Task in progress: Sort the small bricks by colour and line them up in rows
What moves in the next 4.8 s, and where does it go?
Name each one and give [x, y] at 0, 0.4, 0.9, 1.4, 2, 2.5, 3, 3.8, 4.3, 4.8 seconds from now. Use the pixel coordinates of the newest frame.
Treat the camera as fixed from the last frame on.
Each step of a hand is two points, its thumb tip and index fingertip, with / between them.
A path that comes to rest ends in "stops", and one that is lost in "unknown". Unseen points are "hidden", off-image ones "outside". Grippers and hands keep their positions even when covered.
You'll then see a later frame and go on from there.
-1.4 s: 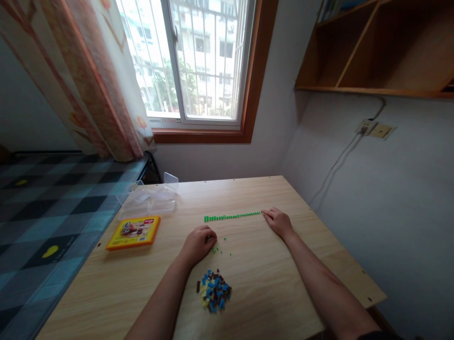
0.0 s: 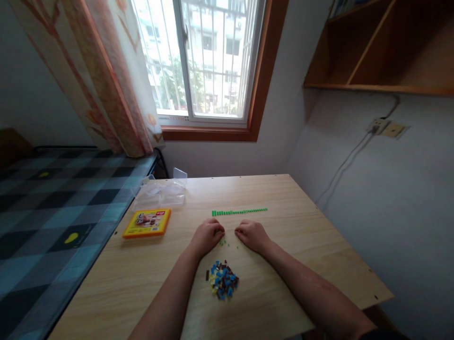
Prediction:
small green brick: [235, 231] [276, 216] [270, 209] [269, 209] [268, 209] [268, 209] [268, 209] [267, 209] [267, 209] hidden
small green brick: hidden hidden hidden hidden hidden hidden hidden [232, 231] [276, 214] [270, 208]
left hand: [222, 233]/[224, 235] [220, 228]/[222, 229] [222, 229]/[223, 232] [222, 230]/[223, 232] [222, 229]/[223, 232] [222, 230]/[223, 232] [223, 231]/[225, 232] [216, 223]/[216, 223] stops
right hand: [237, 231]/[236, 232] [278, 216]/[276, 217] [273, 209]/[270, 209] [271, 210]/[267, 209] [271, 211]/[266, 209] [271, 210]/[267, 208] [263, 211]/[257, 208] [234, 232]/[233, 233] [279, 215]/[275, 215] [272, 209]/[268, 209]

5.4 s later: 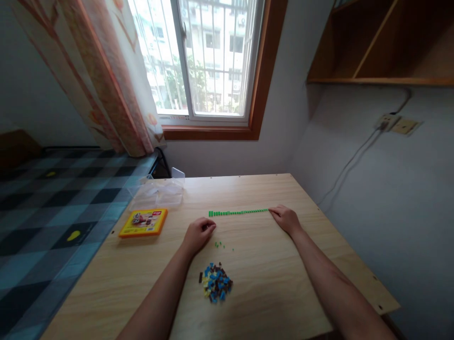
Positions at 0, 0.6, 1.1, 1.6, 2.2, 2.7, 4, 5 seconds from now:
small green brick: hidden hidden [219, 247] [256, 233] [272, 209] [271, 209] [271, 208] [268, 211]
small green brick: hidden hidden hidden hidden hidden hidden [212, 228] [227, 233]
left hand: [214, 226]/[215, 228] [217, 242]/[218, 240] [216, 248]/[216, 244] [208, 239]/[211, 240] [211, 231]/[214, 231] [212, 229]/[213, 231] [210, 228]/[212, 227] [208, 227]/[208, 227]
right hand: [272, 211]/[268, 211] [252, 234]/[246, 231] [231, 245]/[220, 246] [261, 233]/[256, 235] [277, 209]/[272, 209] [276, 212]/[270, 210] [275, 211]/[270, 209] [231, 236]/[228, 236]

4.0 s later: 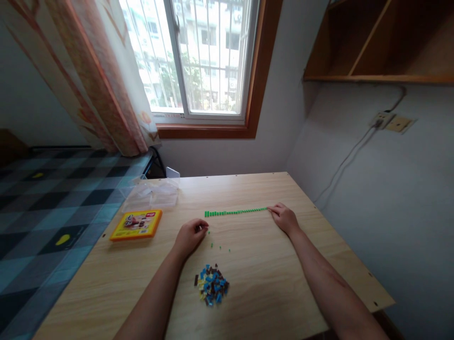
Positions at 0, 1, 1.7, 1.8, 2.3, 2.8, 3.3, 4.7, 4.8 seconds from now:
small green brick: [208, 230] [223, 234] [267, 208] [268, 207] [267, 208] [270, 208] [267, 211] stops
left hand: [206, 229]/[208, 228] [204, 228]/[204, 228] [205, 227]/[205, 229] [204, 226]/[204, 228] [204, 224]/[204, 226] [206, 227]/[206, 229] [209, 243]/[213, 243] [213, 238]/[215, 241] [213, 238]/[214, 241]
right hand: [272, 210]/[267, 208] [228, 237]/[224, 237] [271, 210]/[268, 207] [272, 210]/[268, 207] [271, 210]/[267, 208] [273, 210]/[269, 207] [239, 232]/[235, 230] [228, 247]/[223, 248] [227, 248]/[222, 250]

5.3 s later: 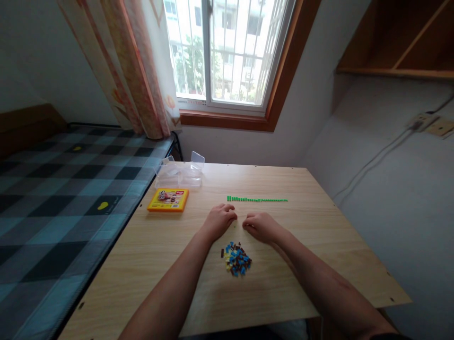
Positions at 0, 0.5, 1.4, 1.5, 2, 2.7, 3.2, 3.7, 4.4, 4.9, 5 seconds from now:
small green brick: [243, 227] [247, 224] [295, 198] [290, 197] [287, 199] [287, 198] [288, 200] [288, 200] [288, 200] hidden hidden
small green brick: hidden [234, 217] [234, 217] [234, 217] [234, 217] [234, 217] [234, 217] [234, 217] [254, 210] [295, 201] [291, 200]
left hand: [235, 218]/[236, 220] [234, 215]/[237, 216] [229, 208]/[228, 212] [229, 208]/[228, 212] [230, 208]/[227, 214] [231, 208]/[227, 214] [231, 211]/[228, 216] [227, 214]/[230, 214] [231, 219]/[233, 220] [234, 225]/[235, 225] [235, 224]/[235, 226]
right hand: [247, 227]/[246, 231] [251, 225]/[246, 225] [297, 199]/[294, 200] [292, 198]/[290, 199] [289, 199]/[286, 200] [289, 198]/[286, 199] [292, 197]/[288, 198] [243, 216]/[241, 217] [257, 210]/[253, 212] [296, 202]/[294, 202] [293, 200]/[291, 201]

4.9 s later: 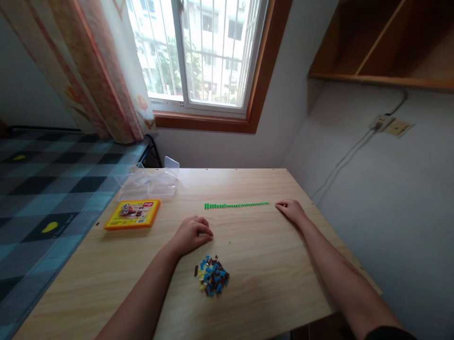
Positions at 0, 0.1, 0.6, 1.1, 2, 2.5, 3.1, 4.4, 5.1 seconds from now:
small green brick: [212, 237] [212, 237] [212, 236] [213, 236] [220, 234] [256, 208] [272, 202] stops
left hand: [212, 238]/[213, 238] [212, 236]/[212, 239] [212, 235]/[212, 238] [212, 235]/[212, 238] [212, 226]/[215, 228] [211, 225]/[213, 228] stops
right hand: [277, 205]/[275, 206] [274, 204]/[272, 204] [271, 203]/[270, 203] [274, 203]/[273, 202] [224, 236]/[220, 235] [258, 209]/[255, 209] [273, 202]/[272, 203] [273, 203]/[271, 203] [235, 244]/[231, 243]

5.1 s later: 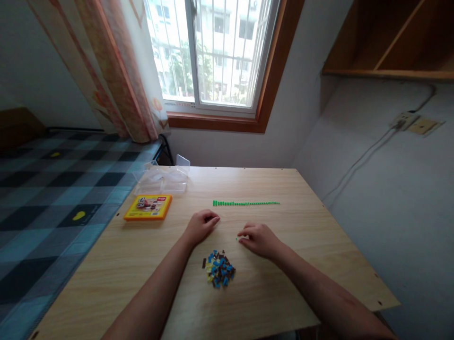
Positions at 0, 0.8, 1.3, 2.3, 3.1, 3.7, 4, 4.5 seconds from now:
small green brick: [237, 239] [238, 233] [238, 234] [280, 210] [281, 202] stops
right hand: [242, 240]/[238, 239] [241, 234]/[238, 237] [240, 234]/[238, 237] [281, 212]/[279, 213] [283, 202]/[281, 203] stops

